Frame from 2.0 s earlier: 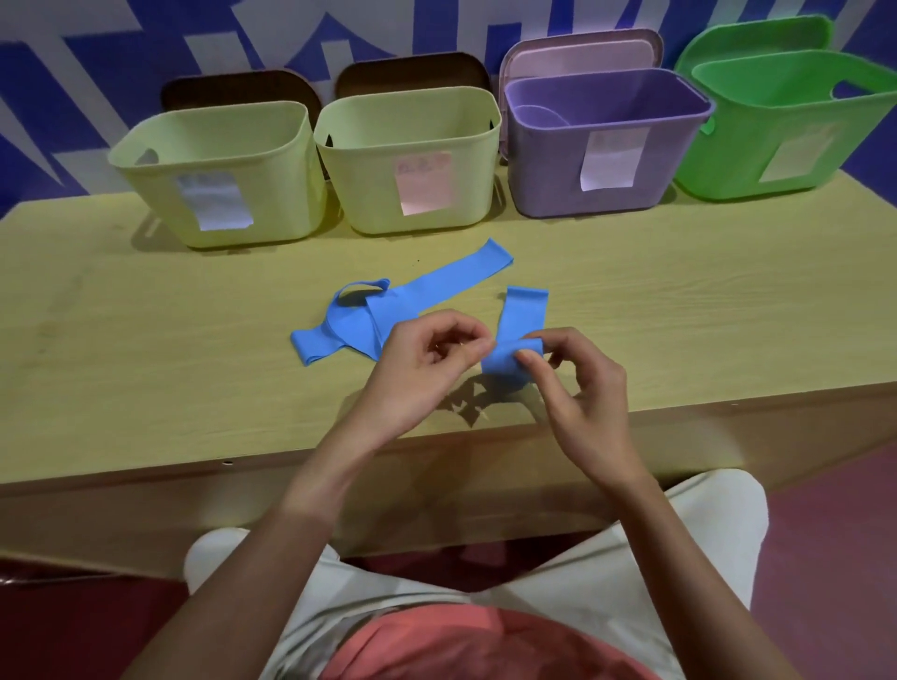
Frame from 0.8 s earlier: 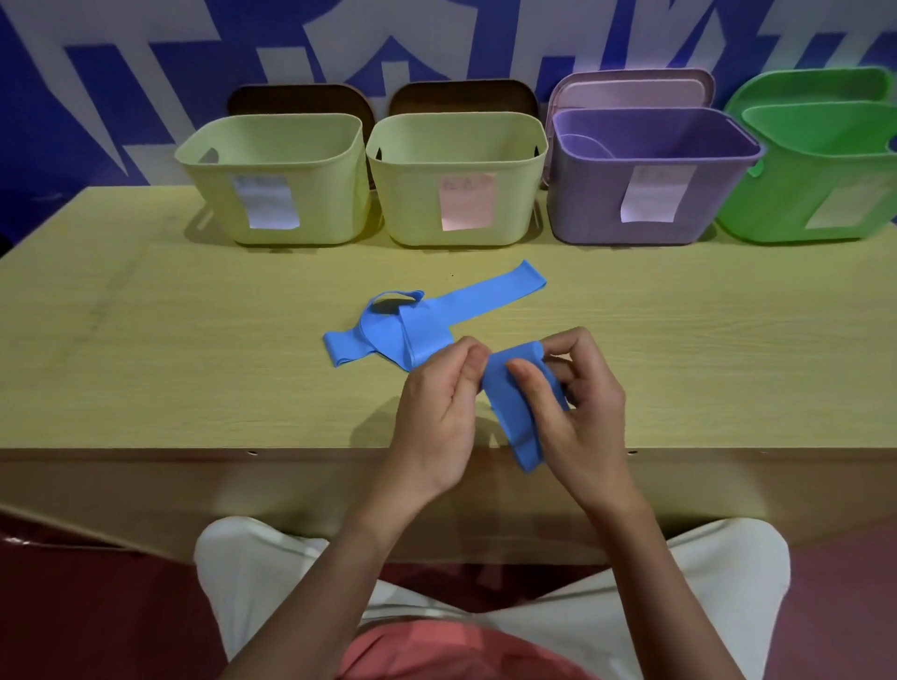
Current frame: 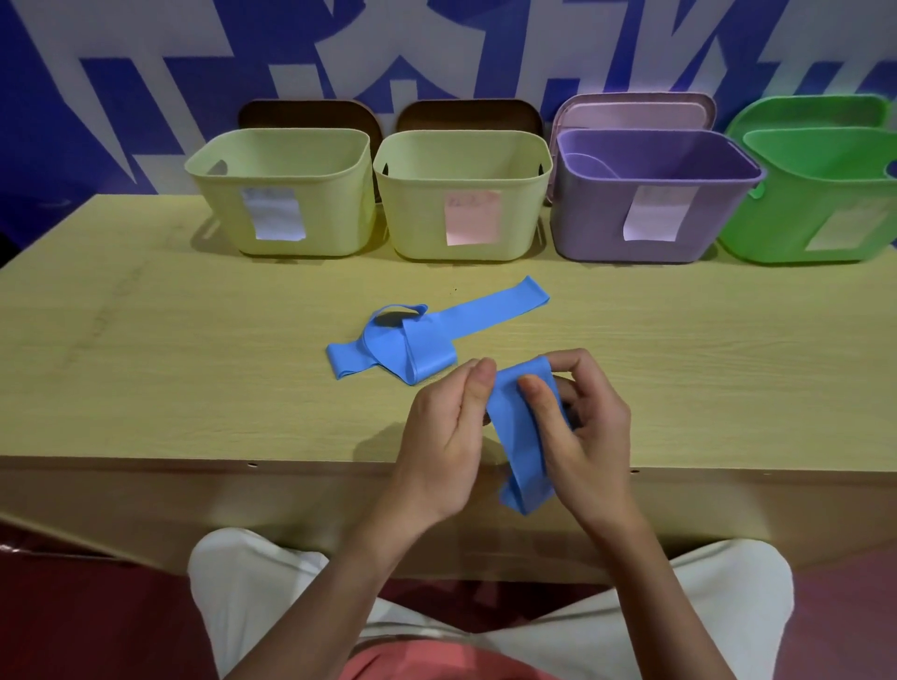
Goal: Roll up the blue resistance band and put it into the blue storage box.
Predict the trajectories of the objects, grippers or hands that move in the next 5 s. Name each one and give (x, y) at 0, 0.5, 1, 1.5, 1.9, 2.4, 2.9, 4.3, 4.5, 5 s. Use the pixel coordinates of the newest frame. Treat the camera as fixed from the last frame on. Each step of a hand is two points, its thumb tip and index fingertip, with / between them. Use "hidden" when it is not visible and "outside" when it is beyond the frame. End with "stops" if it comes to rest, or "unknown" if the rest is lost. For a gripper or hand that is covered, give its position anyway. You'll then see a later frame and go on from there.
blue resistance band: (519, 425) (520, 423) (520, 431) (513, 428) (508, 427) (517, 443) (517, 442) (521, 440) (517, 435) (526, 435)
left hand: (491, 355)/(488, 408) (482, 348)/(511, 401) (477, 358)/(468, 415) (477, 342)/(480, 400) (471, 344)/(481, 405) (493, 378)/(480, 432) (479, 364)/(494, 422) (500, 388)/(488, 441) (488, 368)/(475, 434) (502, 365)/(492, 432)
right hand: (517, 370)/(528, 383) (516, 375)/(521, 381) (511, 374)/(510, 377) (514, 382)/(514, 389) (507, 386)/(507, 368) (508, 400)/(523, 412) (522, 407)/(513, 402) (530, 401)/(531, 403) (518, 404)/(516, 387) (522, 396)/(532, 406)

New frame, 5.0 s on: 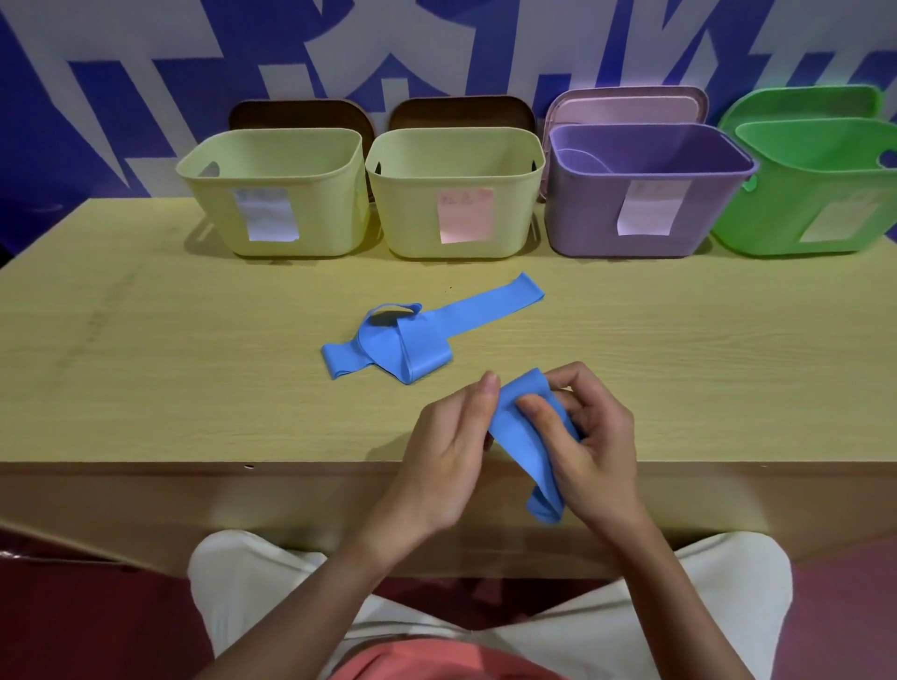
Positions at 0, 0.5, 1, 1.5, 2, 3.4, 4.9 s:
blue resistance band: (520, 432) (519, 422) (517, 417) (525, 424) (519, 415) (517, 415) (501, 390)
left hand: (495, 362)/(486, 429) (496, 359)/(468, 417) (496, 355)/(478, 420) (499, 362)/(470, 413) (480, 360)/(474, 420) (480, 361)/(474, 422) (468, 344)/(461, 391)
right hand: (515, 393)/(526, 403) (518, 387)/(522, 384) (518, 385)/(517, 386) (518, 393)/(524, 391) (522, 390)/(512, 350) (504, 395)/(514, 384) (505, 383)/(496, 366)

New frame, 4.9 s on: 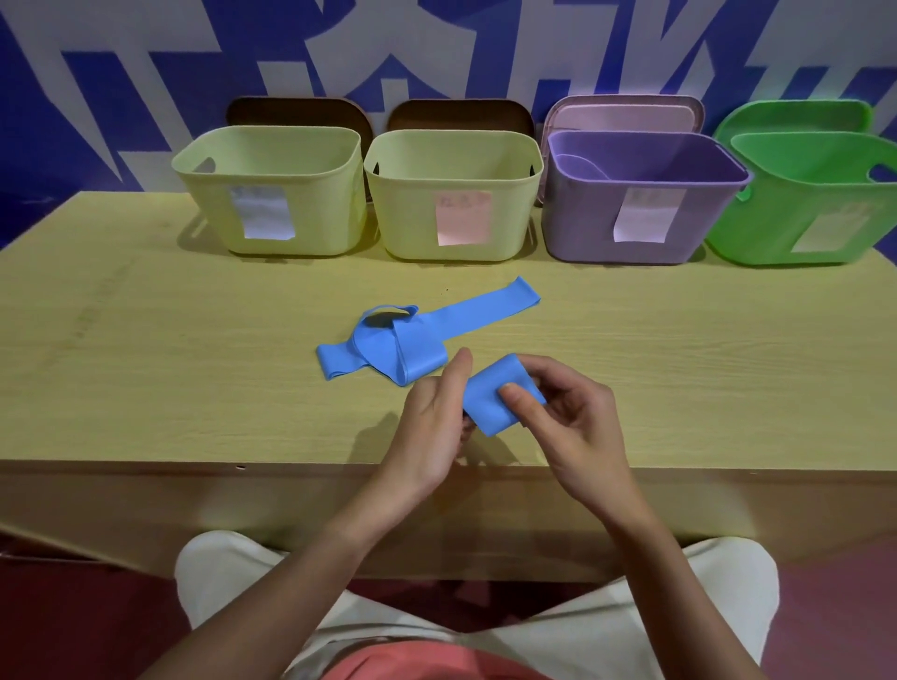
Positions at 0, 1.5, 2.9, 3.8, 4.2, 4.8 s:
blue resistance band: (498, 394) (469, 365) (332, 195) (299, 128) (322, 171) (325, 171)
left hand: (465, 347)/(457, 395) (458, 332)/(446, 374) (368, 231)/(353, 214) (311, 171)/(307, 164) (330, 205)/(335, 202) (337, 196)/(326, 206)
right hand: (501, 387)/(493, 371) (475, 368)/(476, 333) (364, 180)/(376, 208) (325, 164)/(326, 160) stops

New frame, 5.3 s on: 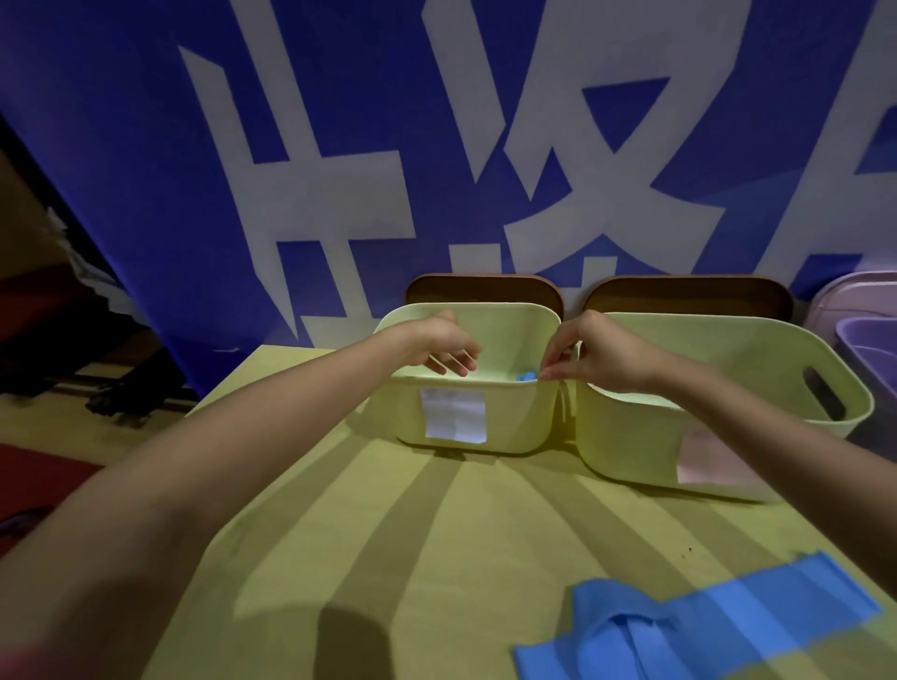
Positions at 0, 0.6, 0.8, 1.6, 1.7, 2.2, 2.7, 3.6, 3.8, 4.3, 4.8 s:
blue resistance band: (624, 634) (624, 634) (624, 634) (771, 650) (790, 635) (896, 606) outside (749, 635) (702, 615) (691, 654) outside
left hand: (478, 350)/(474, 356) (506, 411)/(508, 409) (542, 526)/(544, 518) outside/(700, 566) outside/(711, 563) outside/(761, 583) outside (601, 544)/(578, 514) (582, 481)/(564, 455) (614, 518)/(589, 481) outside
right hand: (538, 377)/(540, 371) (611, 477)/(598, 446) (665, 640)/(611, 558) (831, 528)/(781, 508) (869, 501)/(820, 479) outside outside outside outside outside outside

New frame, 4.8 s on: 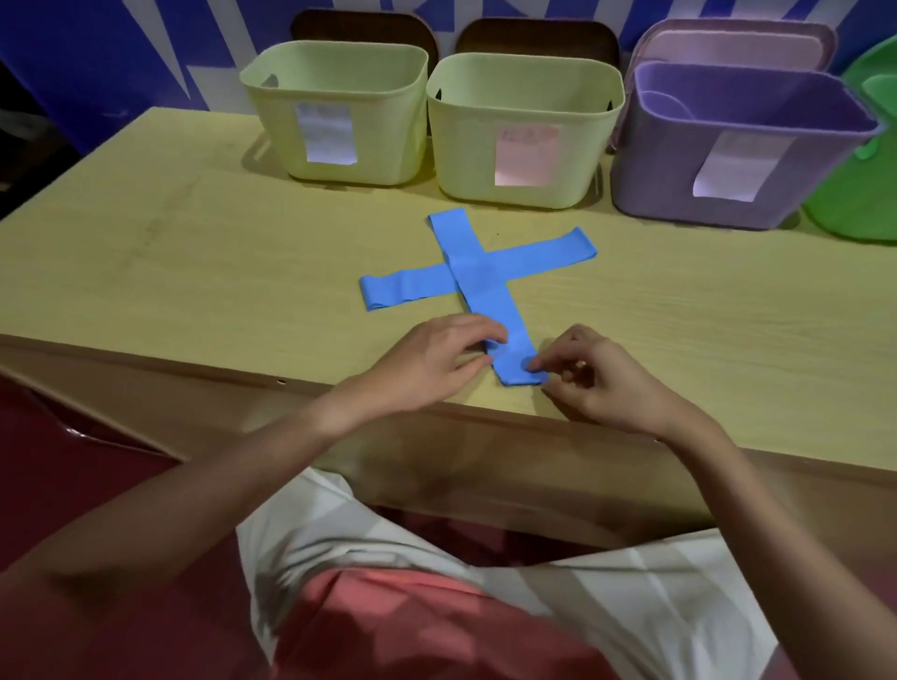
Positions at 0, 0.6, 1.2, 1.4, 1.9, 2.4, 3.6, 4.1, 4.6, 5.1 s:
blue resistance band: (485, 294) (483, 303) (486, 304) (486, 303) (485, 301) (487, 301) (485, 294) (481, 287) (477, 282) (504, 322)
left hand: (487, 356)/(499, 341) (498, 391)/(495, 387) (496, 388)/(494, 385) (495, 391)/(493, 389) (495, 400)/(489, 377) (499, 403)/(486, 371) (492, 363)/(481, 370) (497, 360)/(489, 361) (486, 354)/(494, 352) (495, 302)/(499, 296)
right hand: (547, 382)/(526, 368) (530, 390)/(528, 380) (528, 382)/(527, 377) (530, 383)/(527, 379) (529, 375)/(530, 375) (529, 380)/(529, 376) (524, 366)/(523, 362) (525, 357)/(519, 357) (511, 354)/(511, 345) (526, 302)/(521, 295)

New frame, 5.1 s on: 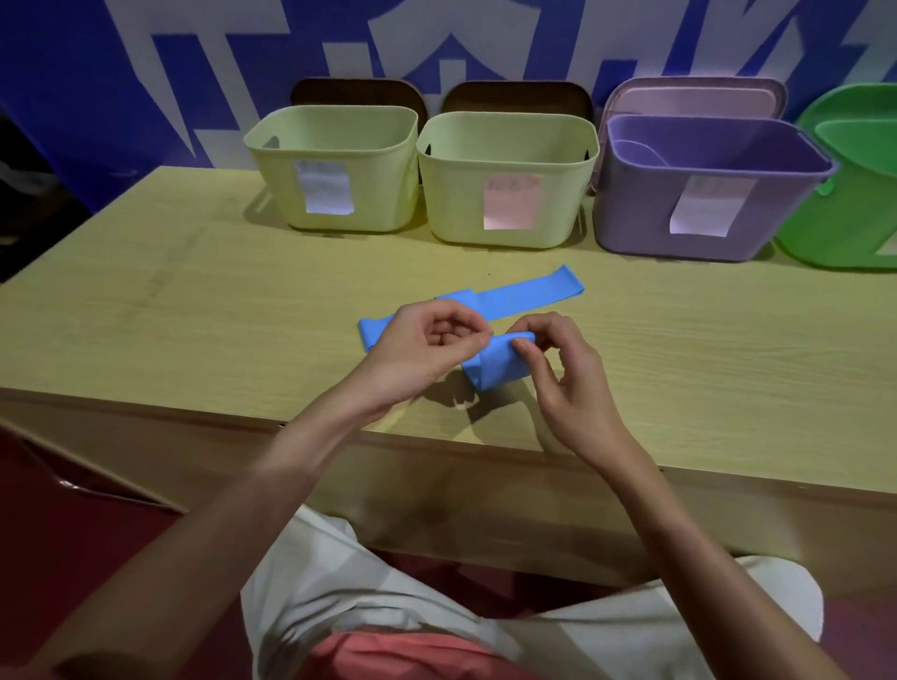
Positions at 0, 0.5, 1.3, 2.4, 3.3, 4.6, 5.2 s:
blue resistance band: (496, 359) (499, 334) (507, 323) (540, 361) (536, 387) (550, 382) (551, 374)
left hand: (487, 340)/(490, 334) (482, 320)/(490, 313) (484, 282)/(496, 273) (522, 301)/(509, 347) (500, 304)/(496, 361) (516, 285)/(508, 346) (522, 297)/(499, 353)
right hand: (516, 339)/(511, 333) (515, 319)/(511, 305) (524, 288)/(530, 275) (555, 323)/(566, 312) (549, 341)/(546, 314) (560, 317)/(570, 333) (555, 322)/(559, 283)

